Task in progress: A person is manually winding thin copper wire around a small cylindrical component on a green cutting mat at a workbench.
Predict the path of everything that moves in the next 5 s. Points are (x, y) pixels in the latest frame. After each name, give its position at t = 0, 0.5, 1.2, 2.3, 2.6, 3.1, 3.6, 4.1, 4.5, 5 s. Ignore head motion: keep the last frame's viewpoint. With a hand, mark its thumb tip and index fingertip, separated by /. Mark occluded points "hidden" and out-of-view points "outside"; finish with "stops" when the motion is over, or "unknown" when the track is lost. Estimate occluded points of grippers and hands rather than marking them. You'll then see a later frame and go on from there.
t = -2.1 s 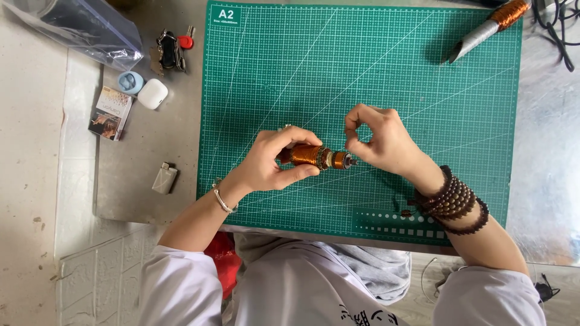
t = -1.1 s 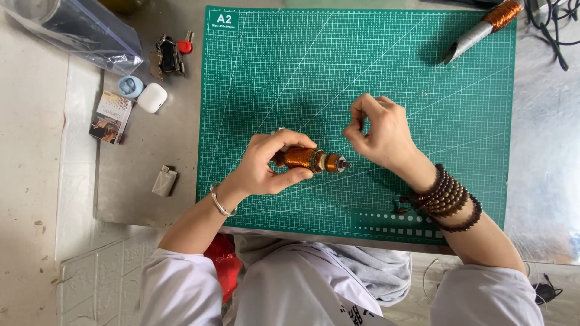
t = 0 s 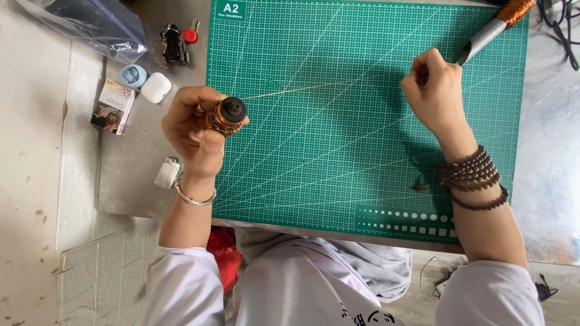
copper-wound cylindrical armature: (226, 116) (221, 118) (304, 145) (311, 151) (319, 157) (325, 161) (321, 162) (310, 158) (247, 125) (179, 107)
thin copper wire strand: (313, 88) (312, 87) hidden (334, 128) (345, 120) (362, 106) (379, 93) (348, 91) (324, 89) (293, 86)
left hand: (214, 137)/(220, 102) (208, 141)/(216, 103) (305, 160)/(306, 133) (312, 163)/(315, 139) (321, 168)/(324, 144) (326, 173)/(331, 149) (323, 174)/(327, 149) (312, 172)/(315, 145) (248, 140)/(251, 109) (164, 131)/(174, 91)
right hand: (415, 74)/(416, 75) (420, 72)/(422, 73) (363, 157)/(370, 96) (344, 131)/(338, 128) (339, 142)/(330, 137) (333, 159)/(332, 153) (342, 138)/(341, 143) (355, 118)/(351, 124) (371, 101)/(369, 104) (390, 85)/(388, 86)

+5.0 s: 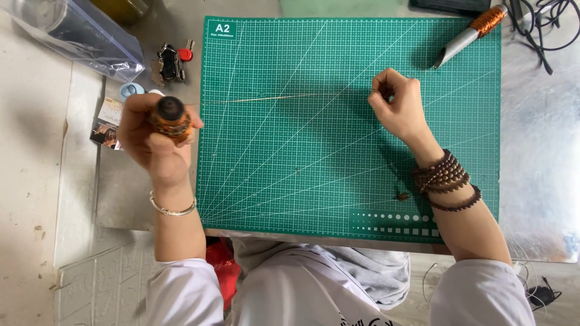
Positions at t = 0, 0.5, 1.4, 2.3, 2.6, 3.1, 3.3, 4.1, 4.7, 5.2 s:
copper-wound cylindrical armature: (172, 119) (120, 124) (46, 141) (14, 164) (10, 166) (11, 163) (11, 162) (41, 131) (318, 136) (329, 121)
thin copper wire strand: (281, 97) (276, 93) (264, 93) (259, 90) (259, 89) (258, 90) (257, 89) (284, 116) hidden hidden
left hand: (158, 141)/(168, 104) (107, 146)/(118, 115) (37, 164)/(16, 130) outside/(26, 159) outside/(22, 162) outside/(21, 166) (1, 161)/(18, 154) (32, 128)/(52, 127) (323, 146)/(320, 125) (334, 129)/(330, 112)
right hand: (375, 93)/(373, 94) (388, 84)/(387, 88) (402, 76)/(402, 78) (432, 63)/(432, 65) (434, 62)/(433, 65) (429, 67)/(433, 73) (425, 72)/(429, 75) (424, 77)/(427, 81) (334, 147)/(338, 99) (331, 137)/(338, 138)

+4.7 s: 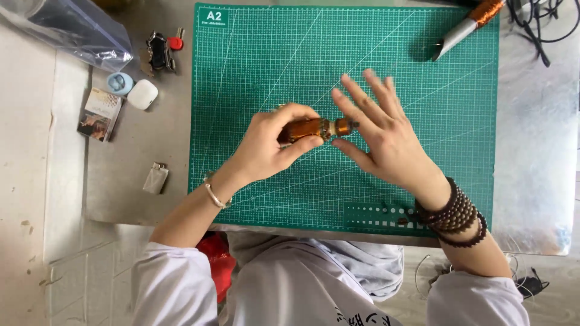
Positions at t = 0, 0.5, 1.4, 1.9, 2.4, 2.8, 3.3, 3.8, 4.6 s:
copper-wound cylindrical armature: (315, 129) (327, 114) (322, 105) (325, 118) (323, 112) (327, 120) (336, 137) (340, 149) (334, 132)
left hand: (320, 140)/(317, 119) (331, 123)/(328, 105) (323, 114)/(322, 97) (328, 133)/(328, 112) (327, 125)/(328, 108) (331, 133)/(332, 118) (335, 154)/(339, 131) (339, 164)/(340, 137) (335, 151)/(328, 120)
right hand: (331, 141)/(336, 92) (328, 130)/(336, 131) (340, 102)/(337, 110) (350, 96)/(346, 104) (337, 123)/(348, 123) (339, 119)/(346, 117) (341, 103)/(348, 102) (343, 101)/(348, 102) (327, 117)/(340, 121)

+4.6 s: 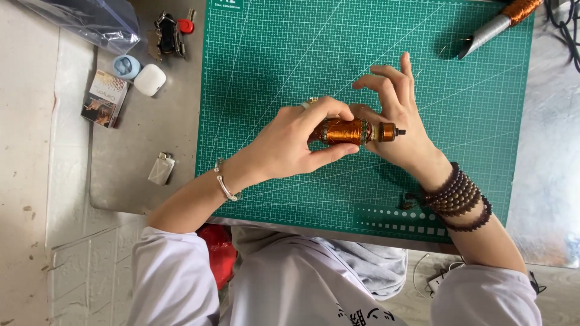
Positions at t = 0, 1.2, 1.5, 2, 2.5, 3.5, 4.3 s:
copper-wound cylindrical armature: (354, 132) (327, 75) (336, 89) (343, 112) (341, 97) (359, 140) (356, 133)
left hand: (354, 153)/(348, 120) (329, 91)/(334, 59) (337, 111)/(341, 74) (351, 130)/(350, 99) (340, 115)/(344, 83) (361, 156)/(364, 130) (356, 146)/(357, 126)
right hand: (344, 114)/(357, 119) (355, 117)/(355, 119) (351, 123)/(349, 120) (359, 122)/(354, 119) (340, 142)/(333, 141) (372, 92)/(371, 95) (384, 82)/(381, 87)

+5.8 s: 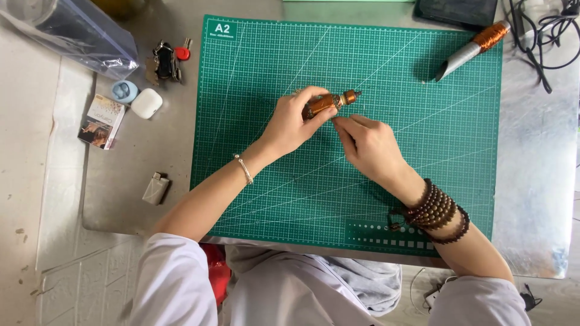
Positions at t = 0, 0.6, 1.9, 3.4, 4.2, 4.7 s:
copper-wound cylindrical armature: (328, 103) (328, 111) (349, 151) (328, 123) (344, 132) (330, 104)
left hand: (334, 110)/(330, 96) (330, 115)/(329, 102) (352, 163)/(350, 143) (330, 134)/(332, 104) (345, 141)/(345, 116) (332, 111)/(332, 95)
right hand: (341, 125)/(335, 126) (337, 132)/(336, 136) (353, 119)/(352, 124) (369, 102)/(371, 107) (332, 123)/(330, 109) (338, 127)/(334, 127)

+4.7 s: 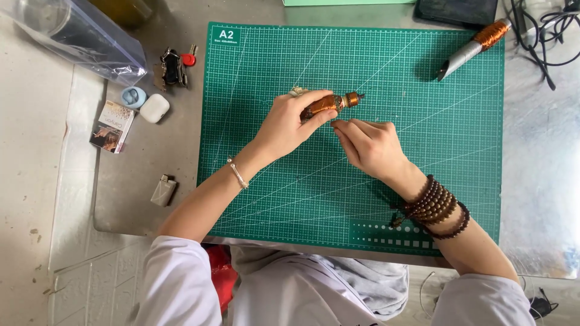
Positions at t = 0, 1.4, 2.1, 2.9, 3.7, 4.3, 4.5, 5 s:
copper-wound cylindrical armature: (330, 105) (347, 151) (346, 141) (335, 125) (329, 116) (346, 144) (344, 143) (346, 138)
left hand: (332, 111)/(332, 96) (349, 166)/(348, 143) (348, 156)/(345, 127) (340, 140)/(335, 111) (333, 132)/(328, 105) (350, 160)/(348, 130) (349, 161)/(346, 129) (348, 156)/(343, 125)
right hand: (338, 128)/(334, 128) (349, 125)/(345, 130) (345, 123)/(346, 133) (355, 124)/(354, 129) (366, 113)/(365, 112) (373, 105)/(373, 109) (371, 112)/(367, 114) (353, 120)/(341, 111)

